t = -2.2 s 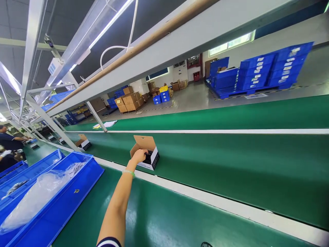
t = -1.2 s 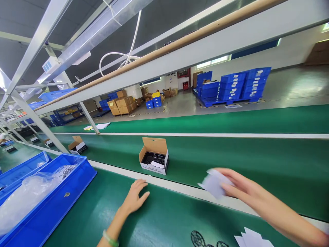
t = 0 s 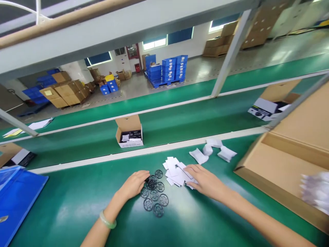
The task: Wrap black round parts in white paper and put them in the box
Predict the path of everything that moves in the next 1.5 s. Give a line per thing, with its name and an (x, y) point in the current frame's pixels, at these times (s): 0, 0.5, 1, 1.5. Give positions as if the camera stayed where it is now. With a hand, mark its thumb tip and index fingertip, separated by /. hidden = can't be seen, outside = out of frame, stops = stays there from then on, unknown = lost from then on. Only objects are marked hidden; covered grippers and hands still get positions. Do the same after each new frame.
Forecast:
black round spoked part: (151, 181) (156, 193) (186, 187) (182, 188)
white paper slip: hidden hidden (191, 193) (184, 196)
left hand: (143, 182)/(152, 176) (156, 188)/(155, 186) (186, 184)/(183, 180) (181, 184)/(178, 181)
right hand: (189, 181)/(184, 172) (197, 173)/(193, 172) (206, 170)/(199, 171) (213, 147)/(213, 142)

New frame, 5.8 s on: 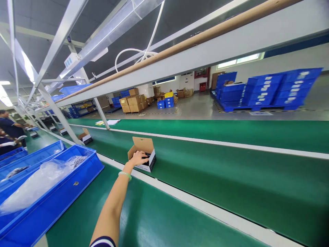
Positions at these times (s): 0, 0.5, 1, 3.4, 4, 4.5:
white paper pouch: hidden hidden (157, 152) (203, 171) stops
left hand: (147, 158)/(147, 157) (143, 198)/(143, 191) (137, 199)/(138, 191) outside outside outside

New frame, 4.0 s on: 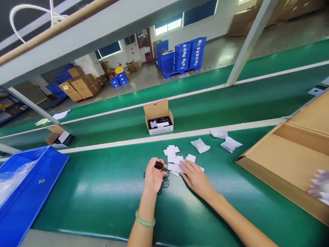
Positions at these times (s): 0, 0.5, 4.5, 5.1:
white paper slip: (176, 167) (176, 174) (102, 131) hidden
white paper pouch: (200, 145) (200, 145) (140, 128) (119, 131)
left hand: (156, 160)/(157, 163) (180, 171)/(180, 174) (107, 158)/(110, 152) (108, 160)/(110, 153)
right hand: (182, 172)/(177, 167) (189, 169)/(184, 173) (126, 123)/(123, 124) (114, 128)/(114, 129)

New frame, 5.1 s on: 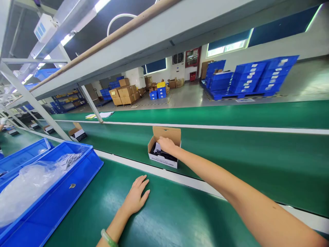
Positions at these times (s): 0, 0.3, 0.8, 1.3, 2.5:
white paper pouch: (158, 147) (163, 149) (170, 150) (170, 150) hidden
left hand: (148, 191)/(151, 181) (147, 190)/(150, 181) (146, 188)/(148, 180) outside unknown
right hand: (160, 145)/(160, 146) (166, 151)/(168, 152) (181, 155)/(179, 154) unknown

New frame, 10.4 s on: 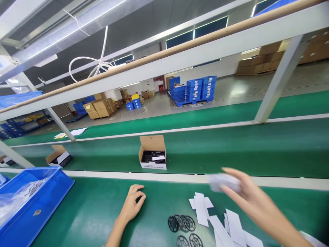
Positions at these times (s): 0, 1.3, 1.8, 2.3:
white paper pouch: (223, 183) (184, 159) stops
black round spoked part: (173, 224) (168, 215) outside outside
white paper slip: hidden (223, 233) (230, 243) outside
left hand: (144, 195)/(146, 199) (175, 225)/(175, 211) outside outside
right hand: (206, 174)/(206, 165) outside/(234, 240) outside outside

